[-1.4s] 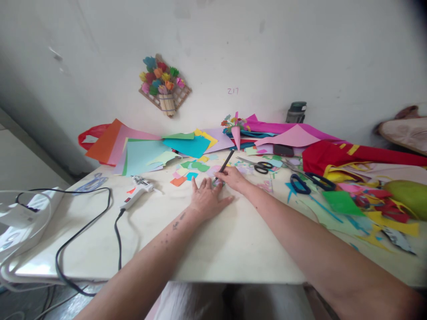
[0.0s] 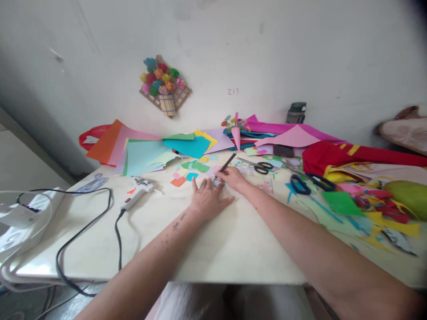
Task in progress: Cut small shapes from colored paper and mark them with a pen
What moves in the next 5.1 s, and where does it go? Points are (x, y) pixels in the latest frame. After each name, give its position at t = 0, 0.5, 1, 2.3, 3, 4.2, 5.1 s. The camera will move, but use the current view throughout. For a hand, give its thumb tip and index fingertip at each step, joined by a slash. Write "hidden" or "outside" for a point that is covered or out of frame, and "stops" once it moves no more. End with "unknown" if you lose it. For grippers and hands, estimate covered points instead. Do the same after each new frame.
right hand: (214, 173)/(217, 178) (213, 174)/(216, 179) (213, 175)/(215, 179) (214, 173)/(216, 177) (217, 170)/(216, 173) (222, 171)/(224, 174) (223, 172)/(225, 176)

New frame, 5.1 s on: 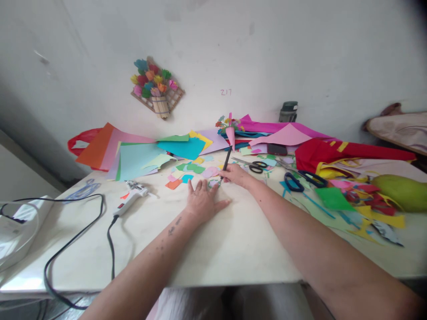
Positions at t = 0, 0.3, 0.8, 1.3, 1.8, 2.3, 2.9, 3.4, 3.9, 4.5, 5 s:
right hand: (218, 173)/(220, 177) (218, 173)/(219, 177) (217, 172)/(218, 176) (217, 172)/(218, 175) (218, 170)/(220, 173) (213, 170)/(214, 172) (213, 171)/(213, 171) (213, 171)/(213, 173) (217, 174)/(218, 174) (217, 180)/(218, 182) (215, 181)/(218, 183)

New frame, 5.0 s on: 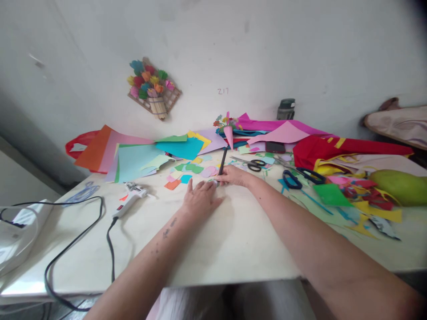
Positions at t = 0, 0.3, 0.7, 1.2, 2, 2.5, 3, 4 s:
right hand: (214, 180)/(216, 182) (214, 180)/(215, 182) (214, 180)/(216, 182) (214, 179)/(216, 181) (215, 178)/(217, 179) (216, 177)/(218, 179) (215, 171)/(217, 174) (210, 179)/(212, 182)

